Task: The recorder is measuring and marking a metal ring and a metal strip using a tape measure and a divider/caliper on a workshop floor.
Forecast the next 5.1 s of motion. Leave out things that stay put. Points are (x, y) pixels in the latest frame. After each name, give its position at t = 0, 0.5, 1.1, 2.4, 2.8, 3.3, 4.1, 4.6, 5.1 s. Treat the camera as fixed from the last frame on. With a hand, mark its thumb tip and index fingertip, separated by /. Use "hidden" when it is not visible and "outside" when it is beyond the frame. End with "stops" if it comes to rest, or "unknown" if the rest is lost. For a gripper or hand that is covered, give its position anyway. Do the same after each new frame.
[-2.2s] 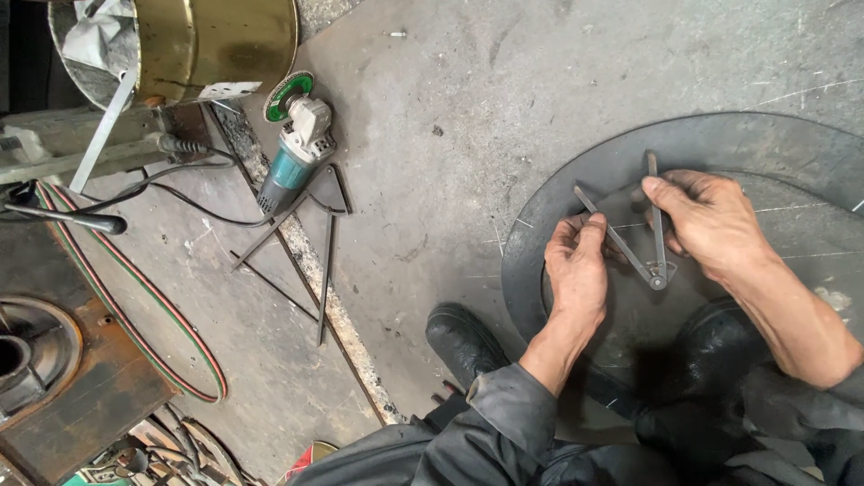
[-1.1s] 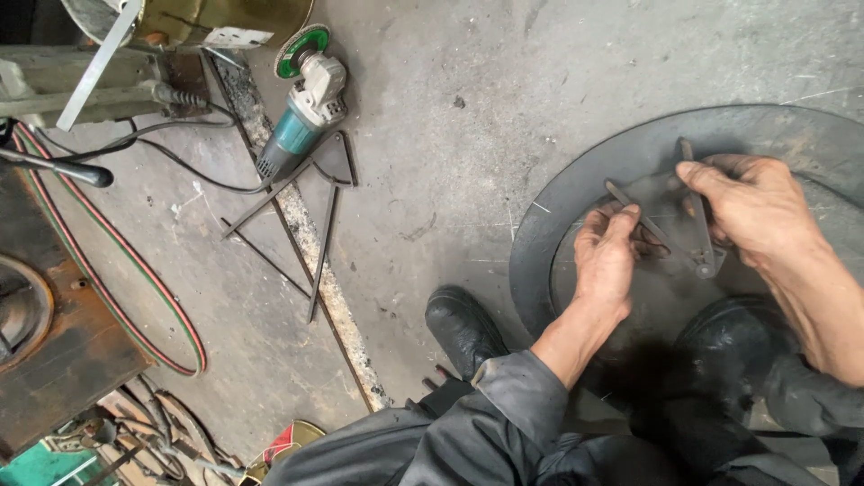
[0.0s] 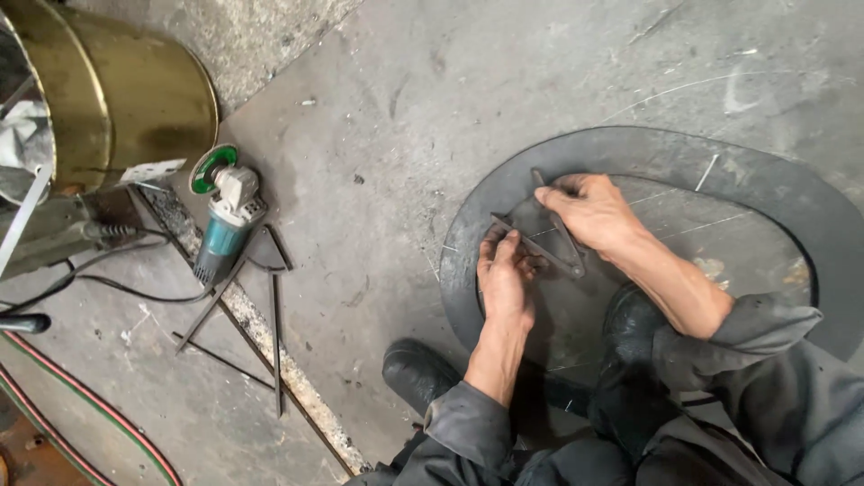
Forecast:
metal divider caliper: (549, 240) (550, 237) (551, 247) (498, 281) (502, 281) (505, 277) (504, 275) (500, 276) (521, 286)
left hand: (515, 232)/(513, 224) (515, 232)/(513, 222) (507, 236)/(507, 228) (462, 272)/(463, 267) (463, 274)/(467, 267) (465, 273)/(469, 269) (470, 272)/(473, 270) (466, 272)/(471, 273) (495, 282)/(494, 277)
right hand: (542, 191)/(553, 193) (544, 191)/(556, 191) (533, 198)/(544, 200) (483, 237)/(496, 238) (482, 236)/(497, 236) (481, 234)/(499, 232) (477, 233)/(492, 235) (482, 232)/(496, 233) (546, 320)/(545, 254)

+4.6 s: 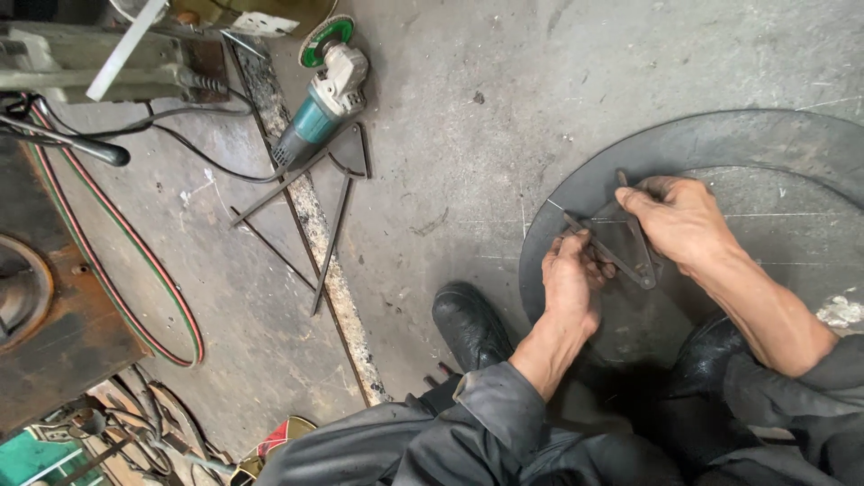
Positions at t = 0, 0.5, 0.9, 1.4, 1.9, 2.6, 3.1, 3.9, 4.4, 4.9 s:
metal divider caliper: (622, 246) (673, 263) (780, 270) outside outside (618, 475) (586, 475) (623, 478) (549, 396) (515, 321)
dark oval metal ring: (555, 213) (555, 213) (555, 213) (555, 213) (560, 215) (563, 211) (557, 226) (564, 275) (572, 252) (572, 252)
left hand: (583, 230)/(587, 234) (659, 249)/(653, 243) outside (824, 148)/(824, 106) (815, 136)/outside (772, 174)/(827, 109) (753, 212)/(799, 155) (603, 329)/(627, 316) (572, 324)/(558, 311) (556, 289)/(553, 291)
right hand: (622, 191)/(630, 198) (684, 308)/(700, 237) (786, 307)/(768, 284) outside/(847, 330) outside (589, 463)/(583, 463) (577, 472)/(589, 474) outside (558, 415)/(562, 401) (510, 332)/(506, 331)

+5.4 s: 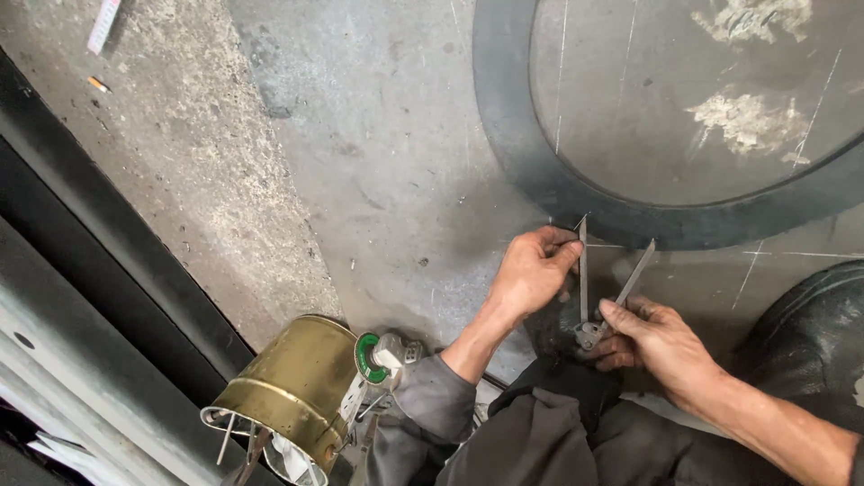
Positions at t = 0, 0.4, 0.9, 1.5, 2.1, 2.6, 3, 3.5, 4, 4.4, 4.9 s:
metal divider caliper: (603, 297) (604, 293) (614, 290) (619, 286) (673, 313) (709, 312) (710, 307) (726, 293) (718, 294) (722, 304) (815, 286)
left hand: (578, 245)/(579, 243) (582, 241)/(582, 239) (594, 235)/(589, 241) (602, 227)/(595, 237) (653, 249)/(645, 252) (686, 253)/(676, 261) (683, 250)/(676, 258) (686, 244)/(679, 253) (683, 240)/(677, 250) (691, 250)/(685, 258) (772, 242)/(767, 249)
right hand: (607, 303)/(596, 316) (608, 298)/(597, 313) (620, 296)/(609, 310) (637, 276)/(613, 295) (685, 298)/(659, 317) (730, 299)/(703, 318) (731, 294)/(704, 317) (752, 279)/(729, 288) (749, 279)/(713, 294) (755, 293)/(727, 296) (848, 278)/(852, 277)

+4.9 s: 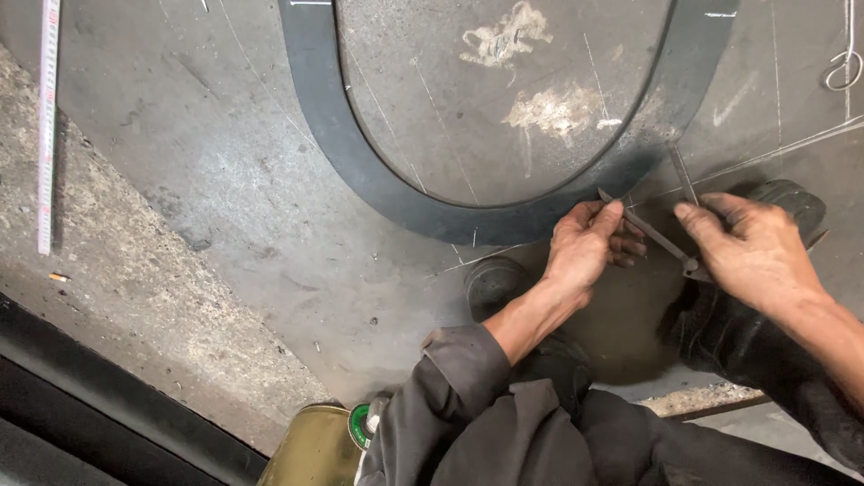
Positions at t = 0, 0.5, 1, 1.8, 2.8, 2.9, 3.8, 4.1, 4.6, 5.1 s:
metal divider caliper: (668, 227) (667, 224) (666, 221) (663, 218) (663, 203) (663, 203) (727, 153) (723, 143) (735, 106) (748, 110)
left hand: (615, 204)/(623, 208) (613, 203)/(621, 210) (613, 201)/(622, 210) (611, 198)/(621, 207) (608, 190)/(618, 204) (608, 191)/(618, 205) (674, 137)/(682, 152) (671, 132)/(681, 148) (672, 119)/(679, 142) (674, 121)/(682, 143)
right hand: (681, 212)/(697, 206) (680, 208)/(699, 205) (680, 207)/(699, 203) (676, 203)/(696, 198) (675, 180)/(683, 190) (676, 179)/(679, 194) (748, 137)/(767, 138) (745, 130)/(762, 133) (739, 82)/(755, 86) (751, 88)/(768, 96)

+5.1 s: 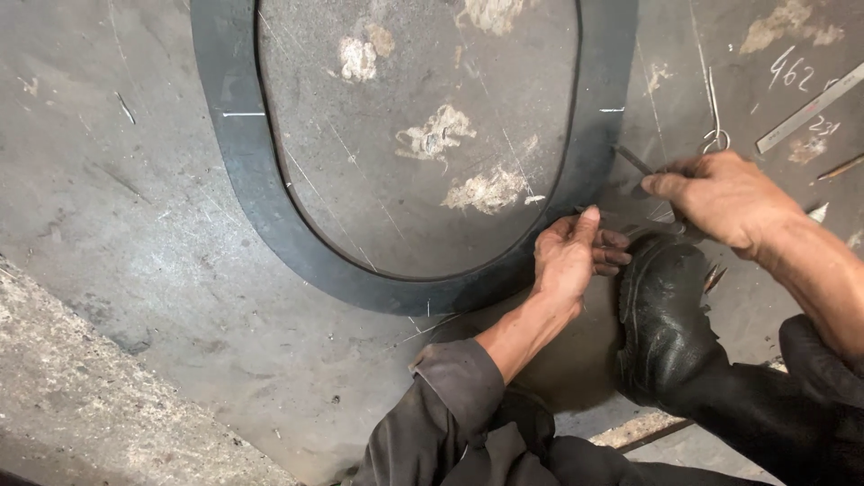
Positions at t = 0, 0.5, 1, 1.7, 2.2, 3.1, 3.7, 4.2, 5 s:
metal divider caliper: (648, 200) (756, 214) (728, 127) (695, 110) (691, 105) (689, 101) (688, 99) (689, 97) (701, 101)
left hand: (592, 209)/(601, 224) (642, 255)/(652, 261) (507, 317)/(500, 302) (641, 147)/(648, 142) (639, 143)/(646, 141) (637, 139)/(648, 140) (636, 137)/(648, 141) (639, 137)/(653, 142) (647, 140)/(658, 146)
right hand: (647, 186)/(661, 186) (750, 246)/(760, 222) (726, 150)/(743, 123) (720, 139)/(718, 72) (717, 135)/(713, 68) (721, 96)/(706, 63) (727, 83)/(706, 62) (733, 82)/(710, 62) (751, 84)/(723, 60)

